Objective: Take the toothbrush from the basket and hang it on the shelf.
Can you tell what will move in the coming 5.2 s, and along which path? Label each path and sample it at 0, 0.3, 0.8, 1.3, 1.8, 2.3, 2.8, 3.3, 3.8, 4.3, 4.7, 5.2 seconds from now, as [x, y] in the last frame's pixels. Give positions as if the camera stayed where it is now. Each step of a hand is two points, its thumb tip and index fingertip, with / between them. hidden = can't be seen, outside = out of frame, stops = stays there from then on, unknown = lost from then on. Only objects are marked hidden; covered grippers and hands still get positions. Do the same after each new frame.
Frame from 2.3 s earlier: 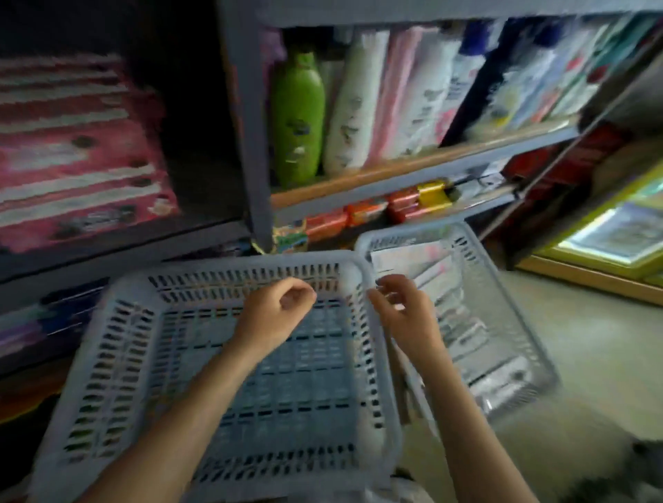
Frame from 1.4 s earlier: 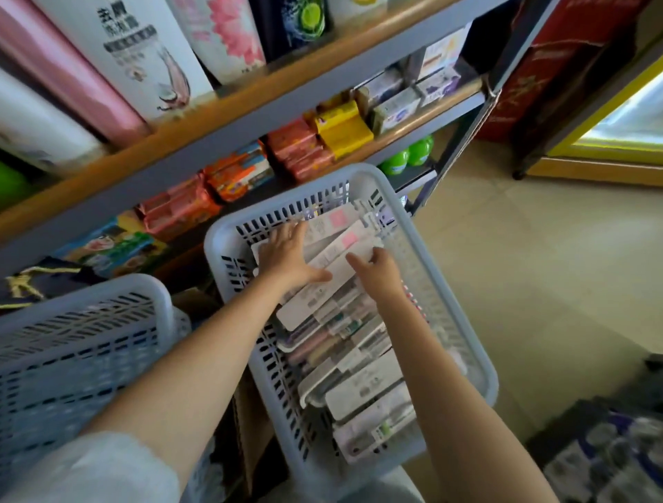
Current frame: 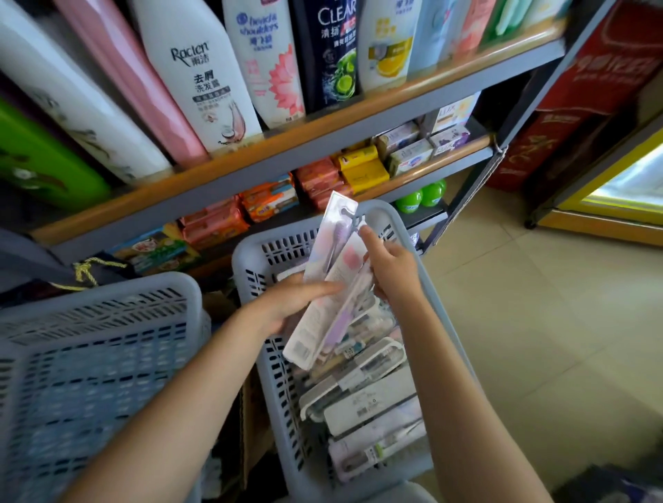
toothbrush in clear case with green label: hidden hidden [346, 318] [345, 318] [309, 289] outside hidden hidden hidden hidden hidden hidden
orange toothbrush in clear case: [350, 303] [330, 299] [319, 315] [317, 324] [258, 299] outside hidden hidden hidden hidden hidden hidden
purple toothbrush on pink card: [325, 303] [321, 318] [306, 328] [300, 340] [248, 326] outside outside outside hidden outside outside outside
purple toothbrush on pink card: [329, 241] [320, 264] [303, 282] [300, 289] [235, 221] outside hidden hidden hidden hidden hidden hidden
left hand: [345, 289]/[345, 283] [349, 317]/[332, 302] [331, 320]/[324, 315] [327, 331]/[326, 324] [291, 273]/[299, 281] outside outside unknown
right hand: [364, 228]/[375, 259] [350, 234]/[353, 273] [365, 293]/[369, 308] [359, 288]/[373, 289] [320, 194]/[318, 195] outside unknown

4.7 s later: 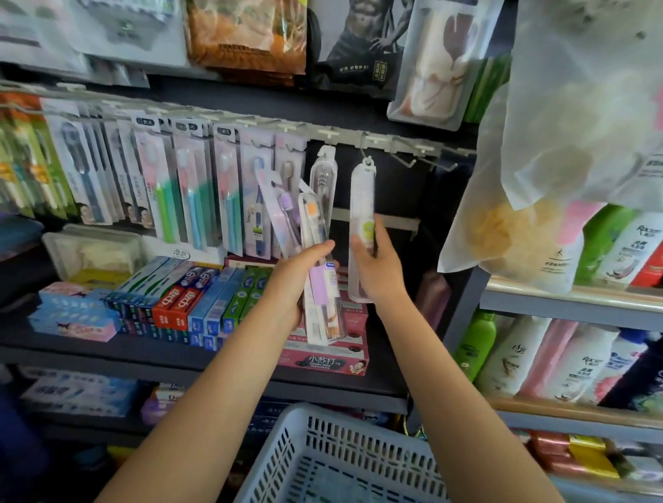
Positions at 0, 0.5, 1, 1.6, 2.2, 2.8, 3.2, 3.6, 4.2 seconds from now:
toothbrush in clear case with green label: [363, 228] [364, 224] [340, 214] stops
orange toothbrush in clear case: [321, 268] [329, 282] [292, 280] [283, 243] [292, 228] [304, 214] [297, 205] stops
purple toothbrush on pink card: [312, 306] [328, 319] [256, 331] [187, 275] [199, 262] [219, 262] [223, 268] [218, 276] [163, 267]
purple toothbrush on pink card: [281, 218] [271, 232] [251, 222] [198, 209] [207, 204] [226, 215] [227, 219] [229, 231] [183, 233]
left hand: [336, 244]/[333, 250] [334, 263]/[332, 263] [317, 267]/[314, 258] [257, 245]/[270, 255] [262, 242]/[271, 249] [275, 252]/[284, 254] [281, 259]/[279, 256] [275, 264]/[273, 264] [235, 267]/[230, 258]
right hand: [355, 234]/[373, 212] [356, 254]/[356, 244] [323, 276]/[311, 290] [303, 231]/[306, 238] [315, 229]/[311, 246] [317, 240]/[314, 261] [311, 258]/[311, 277] [264, 294]/[264, 289] [241, 294]/[252, 273]

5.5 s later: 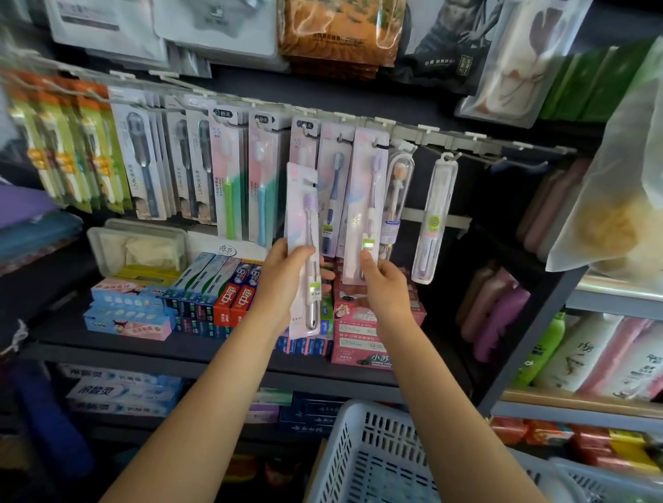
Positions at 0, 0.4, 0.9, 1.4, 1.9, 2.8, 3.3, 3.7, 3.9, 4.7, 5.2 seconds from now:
purple toothbrush on pink card: [366, 205] [368, 183] stops
purple toothbrush on pink card: [305, 249] [323, 223] [332, 205] [332, 203] [330, 196] [333, 177] stops
left hand: [310, 247]/[313, 241] [327, 229]/[327, 225] [322, 228]/[325, 227] [322, 219]/[325, 224] [320, 204]/[320, 214] [318, 249]/[318, 259] [429, 478]/[433, 491] outside outside outside outside
right hand: [364, 250]/[358, 270] [353, 264]/[358, 274] [333, 242]/[331, 252] [332, 237]/[329, 248] [333, 219]/[329, 236] [328, 255]/[323, 267] outside outside outside outside outside/[648, 500]

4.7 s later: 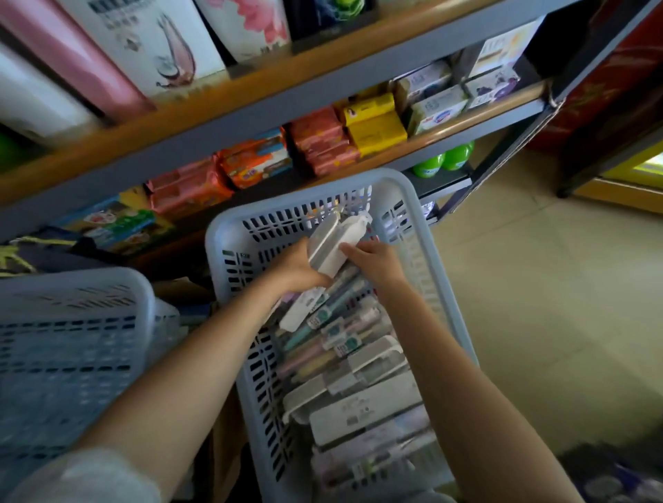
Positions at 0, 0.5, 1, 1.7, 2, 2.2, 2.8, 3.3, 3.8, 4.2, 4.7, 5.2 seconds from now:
pink toothbrush in clear case: [343, 254] [320, 194] outside hidden hidden hidden hidden hidden hidden hidden hidden hidden
teal toothbrush in white-backed case: [319, 272] [300, 259] [80, 357] outside hidden hidden hidden hidden hidden hidden hidden hidden
orange toothbrush in clear case: [319, 239] [267, 279] [34, 401] outside hidden hidden hidden hidden hidden hidden hidden hidden
left hand: [331, 282]/[319, 243] [320, 262]/[328, 249] [92, 355]/[93, 330] outside unknown
right hand: [341, 246]/[351, 265] [315, 223]/[295, 229] [90, 335]/[108, 317] outside unknown

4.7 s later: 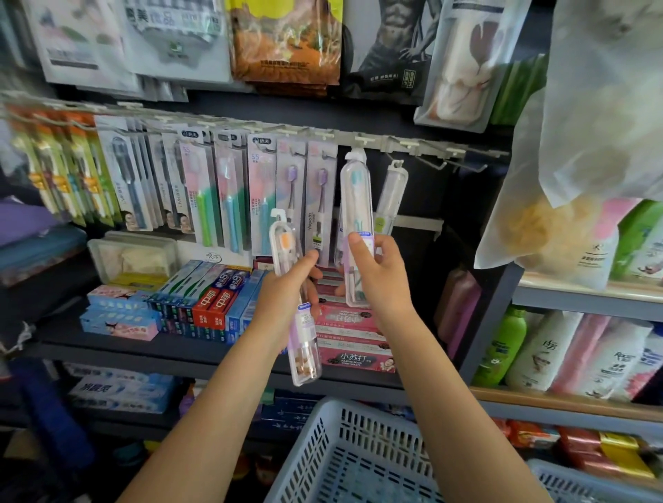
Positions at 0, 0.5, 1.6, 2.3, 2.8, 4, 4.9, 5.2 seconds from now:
teal toothbrush in white-backed case: [358, 230] [358, 223] [354, 188] hidden hidden hidden hidden hidden
orange toothbrush in clear case: [294, 301] [293, 298] [335, 270] [355, 227] [352, 219] hidden hidden hidden
left hand: [314, 251]/[322, 277] [312, 250]/[320, 272] [345, 251]/[341, 245] [352, 220]/[350, 217] [347, 270]/[347, 274] [451, 482]/[444, 481] outside outside
right hand: [349, 230]/[352, 242] [356, 221]/[357, 233] [349, 269]/[334, 285] [358, 231]/[347, 243] [347, 270]/[338, 284] outside outside outside

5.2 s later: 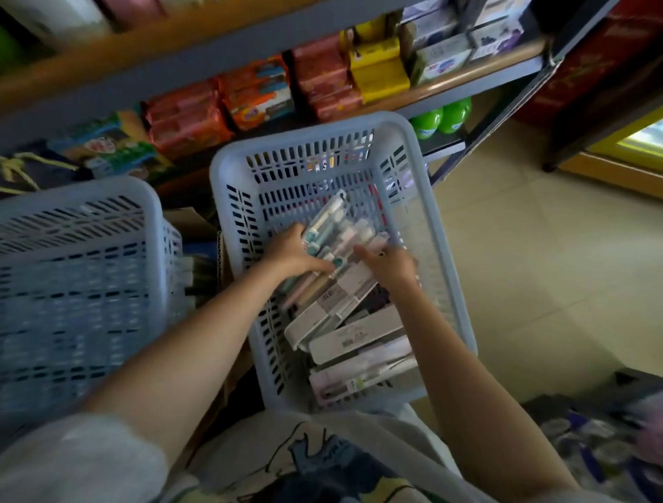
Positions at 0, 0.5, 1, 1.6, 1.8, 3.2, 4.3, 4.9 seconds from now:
pink toothbrush in slim clear tube: [347, 267] [343, 250] [343, 243] [373, 265] [293, 268] hidden hidden hidden
bunch of toothbrushes in slim clear tubes: [318, 247] [312, 246] [304, 240] [296, 218] [253, 201] hidden hidden hidden
left hand: [336, 266]/[305, 233] [333, 262]/[314, 242] [327, 249]/[308, 234] [335, 228]/[321, 214] [308, 219]/[300, 188] unknown
right hand: [356, 244]/[370, 259] [336, 238]/[360, 248] [317, 232]/[326, 235] [340, 177]/[344, 188] [296, 133]/[295, 144] unknown

